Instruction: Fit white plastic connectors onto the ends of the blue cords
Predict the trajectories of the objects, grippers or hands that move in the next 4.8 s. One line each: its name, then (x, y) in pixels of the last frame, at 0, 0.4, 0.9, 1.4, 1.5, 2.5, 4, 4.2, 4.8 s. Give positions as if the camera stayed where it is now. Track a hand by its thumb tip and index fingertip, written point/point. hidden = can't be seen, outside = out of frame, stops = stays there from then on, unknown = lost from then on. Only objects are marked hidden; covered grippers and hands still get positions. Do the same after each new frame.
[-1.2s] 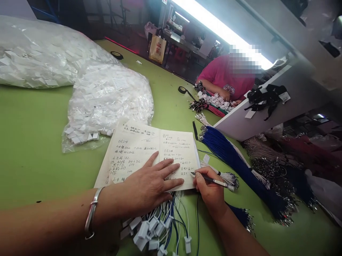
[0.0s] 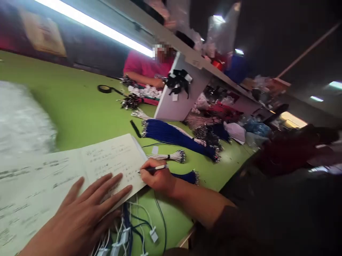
black and silver pen: (153, 169) (160, 169) (159, 169) (160, 170) (160, 170) (164, 169) (156, 169) (161, 173) (161, 168)

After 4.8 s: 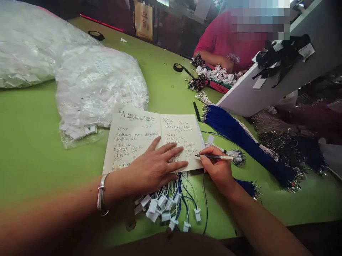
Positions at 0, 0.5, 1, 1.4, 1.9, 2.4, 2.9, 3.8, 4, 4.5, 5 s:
right hand: (201, 155)/(200, 157) (199, 155)/(199, 158) (200, 156)/(200, 157) (199, 156)/(200, 157) (199, 155)/(199, 158) (198, 156)/(199, 159) (199, 155)/(200, 158) (200, 155)/(201, 158) (201, 155)/(202, 157) (204, 152)/(204, 153) (207, 151)/(204, 144)

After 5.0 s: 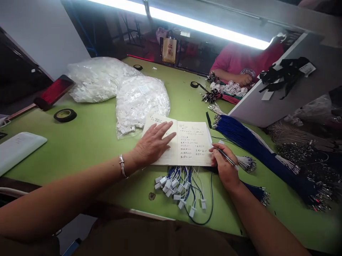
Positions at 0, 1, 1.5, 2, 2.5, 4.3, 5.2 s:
handwritten paper notebook: (177, 142) (177, 142) (178, 142) (178, 141) (201, 130) hidden outside
black and silver pen: (226, 157) (189, 135) (190, 141) hidden hidden (194, 178) (276, 103)
left hand: (168, 145)/(175, 134) (150, 148)/(138, 123) (149, 146)/(138, 123) (159, 134)/(145, 111) (185, 131)/(181, 131) (143, 121)/(146, 119) outside
right hand: (214, 150)/(213, 146) (189, 134)/(184, 125) (191, 141)/(184, 129) (172, 166)/(174, 140) (205, 143)/(200, 143) unknown

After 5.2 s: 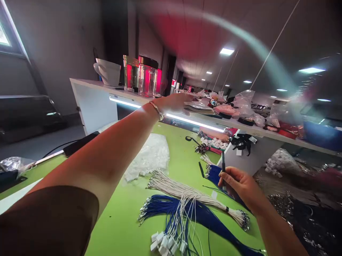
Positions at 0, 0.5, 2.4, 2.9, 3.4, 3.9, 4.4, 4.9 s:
black and silver pen: (223, 166) (214, 133) hidden hidden hidden hidden hidden hidden
blue cord with metal tips: hidden hidden hidden hidden (188, 208) (194, 207) (196, 210) (196, 210)
left hand: (189, 114)/(195, 103) (193, 108)/(190, 109) (179, 139)/(183, 146) (149, 188)/(145, 195) (148, 175)/(148, 176) (150, 173)/(152, 174) (161, 188)/(162, 183) (163, 191)/(163, 189)
right hand: (220, 173)/(221, 181) (214, 138)/(215, 144) (192, 178)/(187, 177) (148, 221)/(146, 221) (162, 196)/(164, 199) (167, 192)/(168, 194) (169, 193)/(168, 196) (168, 194)/(167, 198)

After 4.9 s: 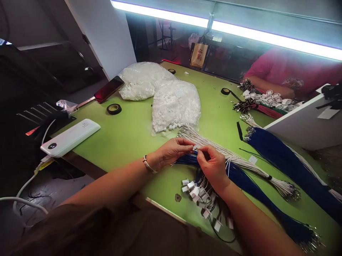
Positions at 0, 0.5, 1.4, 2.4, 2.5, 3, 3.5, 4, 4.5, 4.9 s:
white plastic connector: (194, 147) (195, 151) (183, 163) (191, 146) (192, 147) (193, 148) (195, 153) hidden hidden hidden
blue cord with metal tips: (235, 174) (235, 175) (228, 171) (238, 174) (238, 174) (238, 175) (229, 179) hidden hidden hidden
white cord with metal tips: hidden hidden (187, 140) (228, 162) (228, 163) (228, 161) (209, 172) hidden hidden hidden
left hand: (195, 148)/(194, 145) (195, 152)/(193, 149) (180, 164)/(182, 163) (191, 148)/(188, 145) (192, 149)/(189, 146) (191, 151)/(190, 147) (195, 157)/(195, 156) (204, 204)/(210, 212) (172, 128)/(173, 130) (168, 129)/(172, 129)
right hand: (199, 151)/(198, 155) (197, 152)/(196, 156) (189, 140)/(189, 143) (197, 148)/(194, 152) (197, 148)/(195, 153) (196, 150)/(194, 153) (201, 153)/(198, 158) (183, 150)/(182, 153) (190, 148)/(190, 149) (188, 152)/(186, 151)

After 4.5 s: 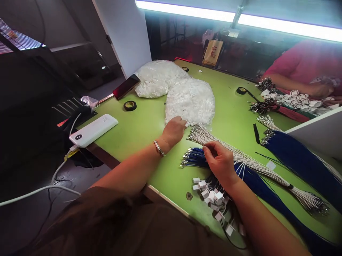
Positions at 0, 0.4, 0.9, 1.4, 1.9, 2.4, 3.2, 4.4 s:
blue cord with metal tips: (243, 173) (247, 175) (250, 178) (249, 176) (249, 177) (250, 178) (251, 175) (255, 178)
white cord with metal tips: hidden hidden hidden hidden hidden hidden (199, 137) (243, 167)
left hand: (185, 126)/(185, 128) (180, 127)/(185, 127) (197, 142)/(198, 137) (207, 144)/(203, 146) (207, 145)/(201, 147) (206, 147)/(202, 148) (204, 161)/(203, 161) (210, 144)/(202, 149)
right hand: (204, 148)/(203, 148) (201, 151)/(199, 150) (207, 150)/(204, 153) (207, 151)/(205, 154) (207, 153)/(205, 157) (206, 151)/(203, 154) (202, 138)/(201, 140) (212, 151)/(211, 158)

